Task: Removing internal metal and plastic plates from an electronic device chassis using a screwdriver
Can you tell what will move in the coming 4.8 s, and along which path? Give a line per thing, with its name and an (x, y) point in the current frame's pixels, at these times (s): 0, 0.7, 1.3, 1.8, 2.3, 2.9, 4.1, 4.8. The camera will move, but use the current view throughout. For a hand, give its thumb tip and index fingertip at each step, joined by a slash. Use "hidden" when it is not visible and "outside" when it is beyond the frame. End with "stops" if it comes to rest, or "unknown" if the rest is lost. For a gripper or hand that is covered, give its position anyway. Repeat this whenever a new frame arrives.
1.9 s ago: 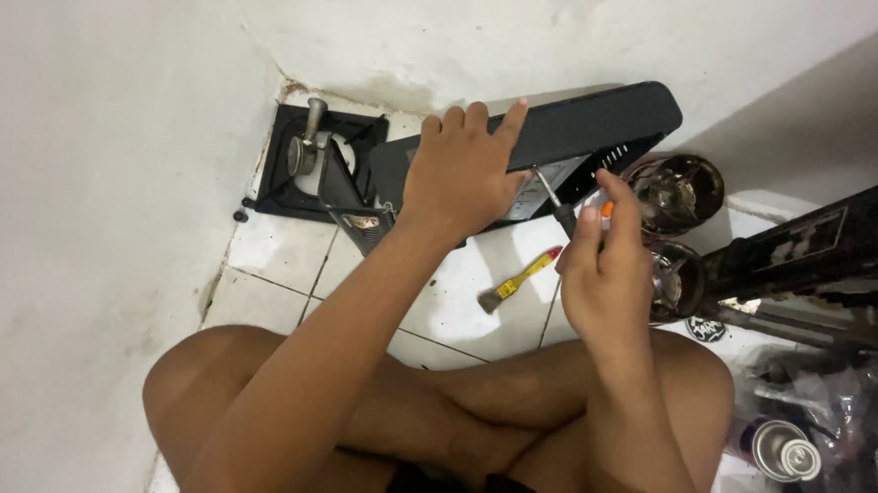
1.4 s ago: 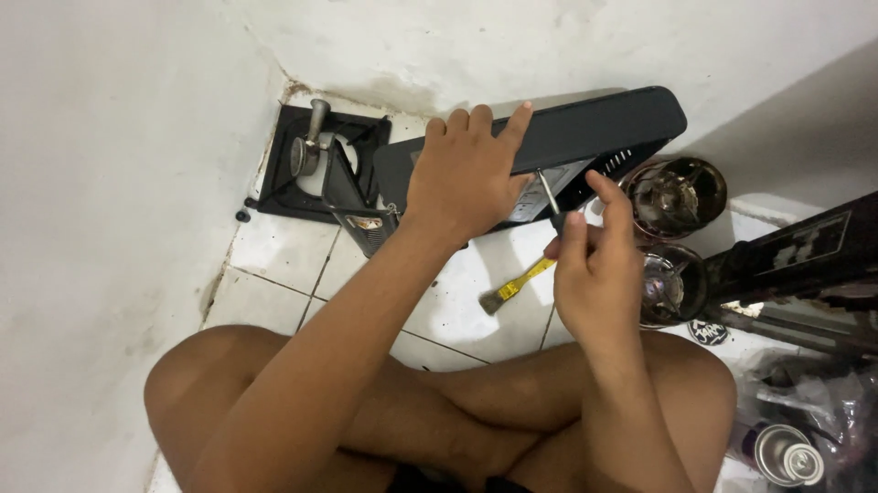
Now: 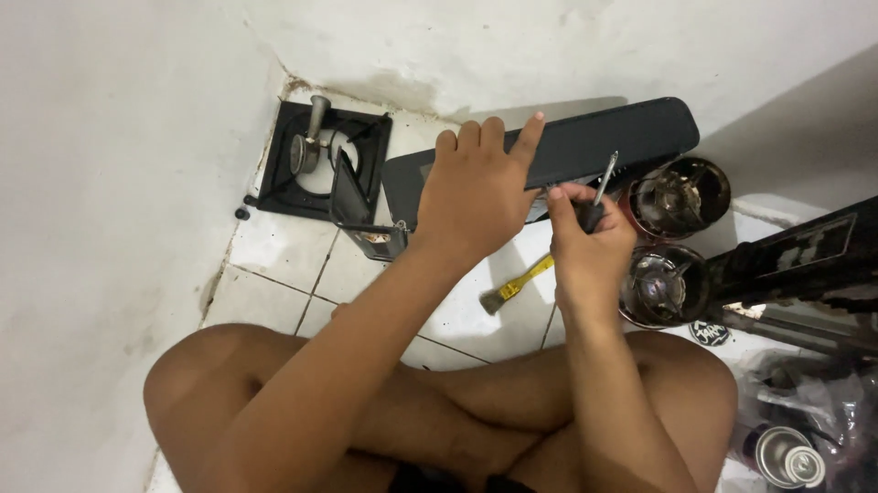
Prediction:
black-handled screwdriver: (595, 207) (581, 202) (582, 200) (587, 210) (596, 211) (567, 209) (577, 202) (619, 202)
right hand: (555, 194)/(559, 191) (554, 198)/(560, 198) (558, 199)/(558, 197) (564, 192)/(569, 214) (558, 195)/(563, 199) (556, 190)/(558, 194) (562, 189)/(563, 193) (599, 195)/(596, 198)

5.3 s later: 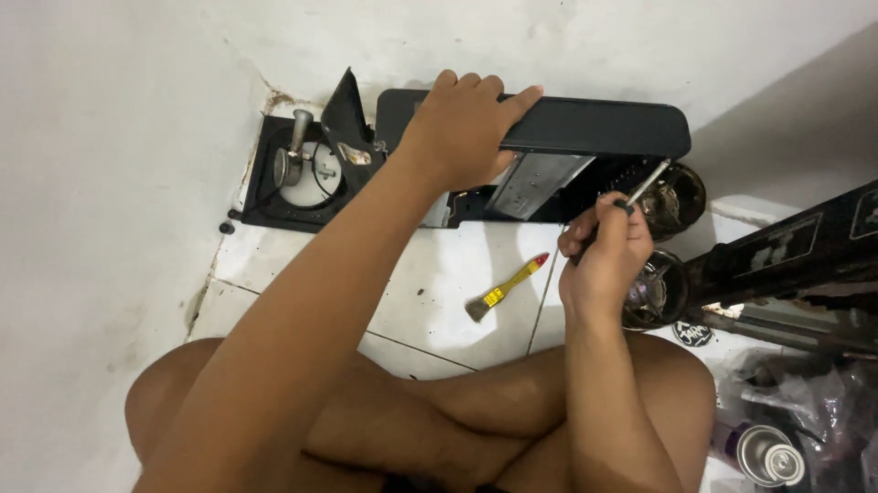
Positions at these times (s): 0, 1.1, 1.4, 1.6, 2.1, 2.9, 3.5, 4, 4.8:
black portable stove chassis: (528, 153) (501, 131) (501, 132) (499, 134) (497, 125) (489, 126) (500, 169) (498, 168) (515, 169)
black-handled screwdriver: (626, 207) (544, 208) (558, 114) (561, 114) (574, 94) (572, 103) (571, 180) (568, 174) (487, 262)
left hand: (505, 149)/(530, 83) (409, 214)/(410, 195) (417, 140)/(417, 133) (392, 154)/(396, 150) (285, 210)/(295, 211) (279, 164)/(281, 157) (365, 95)/(366, 88) (465, 155)/(465, 125) (473, 143)/(466, 123)
right hand: (607, 205)/(601, 207) (501, 213)/(505, 207) (565, 97)/(578, 82) (567, 103)/(579, 85) (580, 101)/(575, 93) (582, 106)/(573, 88) (568, 152)/(570, 157) (559, 131)/(568, 157) (478, 270)/(484, 216)

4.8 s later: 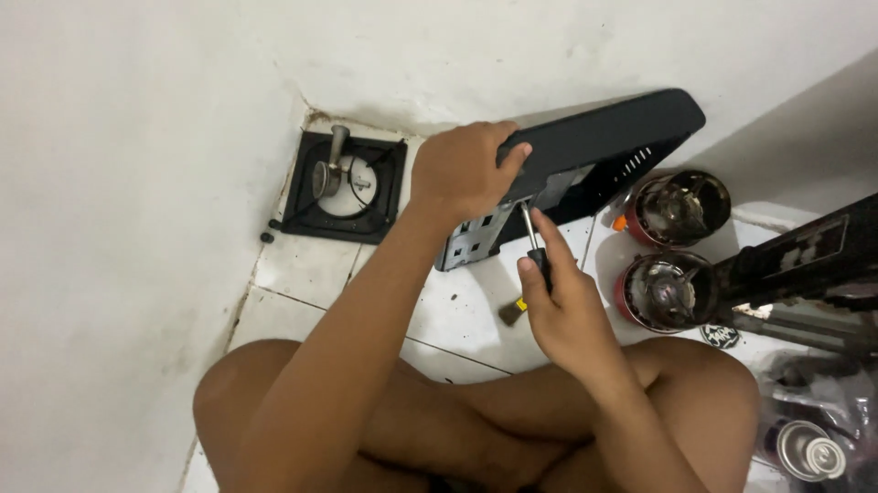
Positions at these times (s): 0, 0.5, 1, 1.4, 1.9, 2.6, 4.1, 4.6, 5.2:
black portable stove chassis: (560, 170) (563, 170) (565, 169) (565, 169) (565, 170) (569, 174) (577, 173) (571, 172) (568, 179)
left hand: (521, 146)/(510, 130) (508, 137)/(511, 131) (496, 109)/(505, 105) (499, 112)/(506, 117) (502, 115)/(502, 128) (528, 158)/(521, 148) stops
right hand: (531, 264)/(533, 214) (532, 265)/(525, 218) (523, 271)/(521, 221) (525, 271)/(526, 223) (528, 271)/(527, 221) (520, 256)/(547, 214) (538, 269)/(530, 253) (558, 265)/(571, 225) (555, 269)/(589, 224)

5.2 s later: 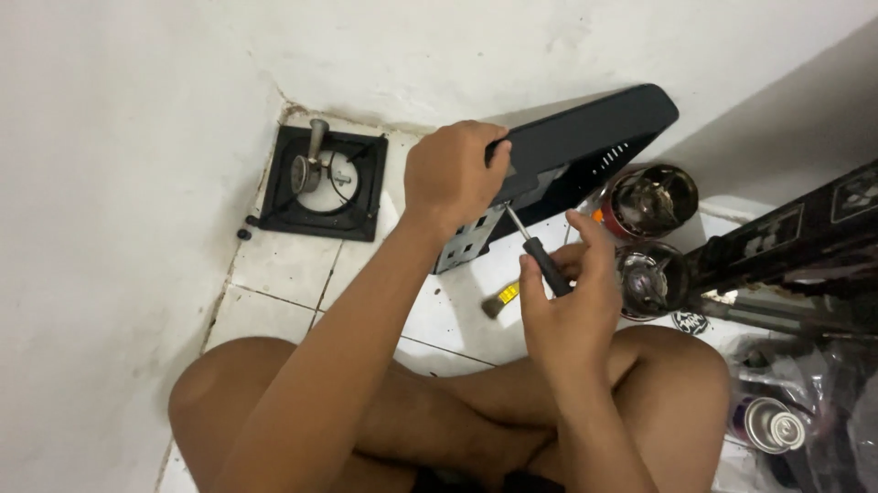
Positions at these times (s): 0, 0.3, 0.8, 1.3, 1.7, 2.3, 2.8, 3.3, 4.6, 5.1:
black portable stove chassis: (547, 167) (549, 164) (554, 162) (549, 163) (547, 164) (532, 167) (532, 167) (532, 167) (525, 156) (538, 162)
black-handled screwdriver: (534, 248) (535, 247) (531, 241) (522, 249) (522, 247) (532, 303) (497, 349) (485, 326) (484, 273) (482, 263)
left hand: (507, 142)/(502, 135) (506, 143)/(502, 134) (508, 142)/(503, 133) (507, 145)/(502, 138) (506, 141)/(501, 135) (483, 116)/(489, 111) (451, 319)/(456, 307) (306, 231)/(312, 231) (436, 160)/(439, 128) (448, 170)/(460, 161)
right hand: (537, 254)/(569, 209) (554, 251)/(560, 215) (540, 238)/(523, 207) (516, 240)/(515, 204) (520, 243)/(516, 206) (528, 288)/(517, 246) (485, 334)/(454, 308) (476, 311)/(453, 286) (480, 287)/(476, 243) (474, 270)/(468, 233)

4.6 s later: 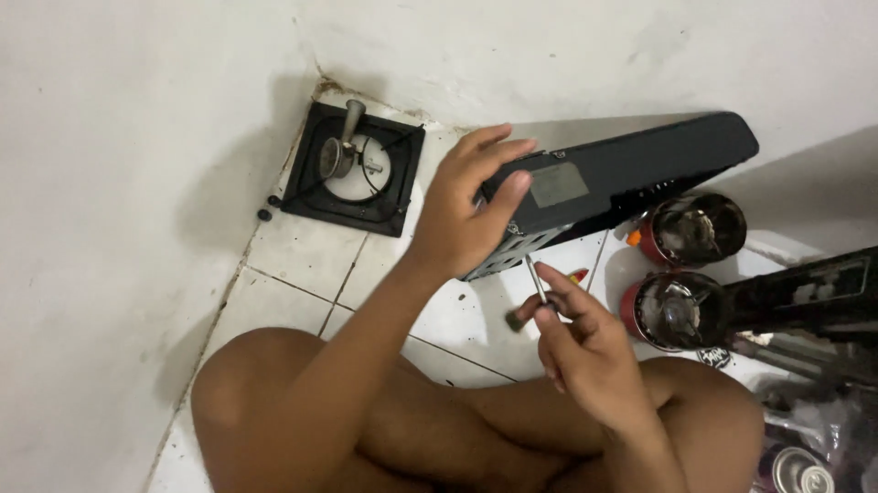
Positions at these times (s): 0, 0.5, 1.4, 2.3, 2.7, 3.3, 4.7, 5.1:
left hand: (526, 184)/(533, 149) (527, 192)/(542, 184) (525, 193)/(539, 185) (528, 200)/(541, 190) (528, 198)/(540, 189) (528, 201)/(545, 195) (525, 200)/(543, 193) (523, 197)/(540, 189)
right hand: (542, 318)/(538, 269) (541, 301)/(535, 259) (537, 303)/(532, 263) (544, 307)/(536, 267) (544, 306)/(538, 265) (546, 301)/(553, 268) (588, 312)/(598, 265) (537, 317)/(604, 261)

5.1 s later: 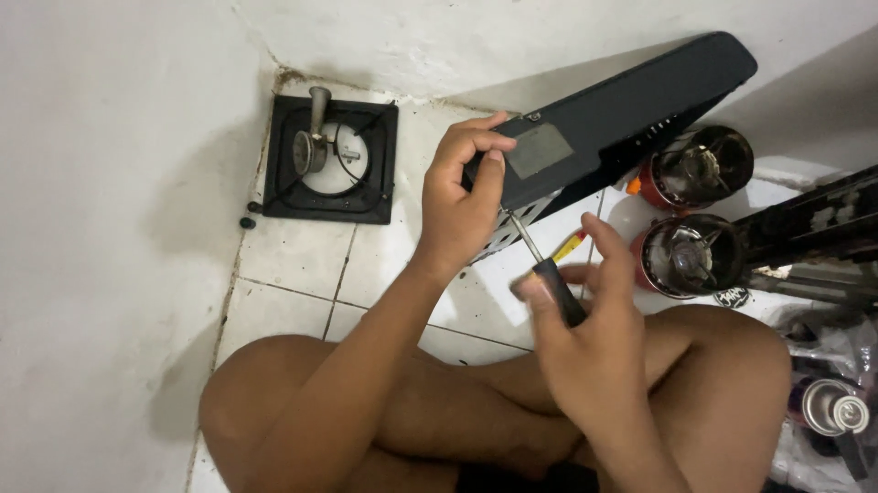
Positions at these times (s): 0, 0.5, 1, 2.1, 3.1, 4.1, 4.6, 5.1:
black-handled screwdriver: (546, 270) (545, 268) (545, 270) (546, 275) (551, 237) (532, 239) (554, 237) (563, 233)
left hand: (496, 162)/(513, 150) (498, 162)/(513, 150) (499, 161)/(513, 147) (510, 155)/(523, 146) (520, 162)/(513, 137) stops
right hand: (528, 292)/(593, 221) (562, 281)/(580, 227) (572, 279)/(587, 229) (517, 274)/(519, 276) (524, 227)/(523, 226) stops

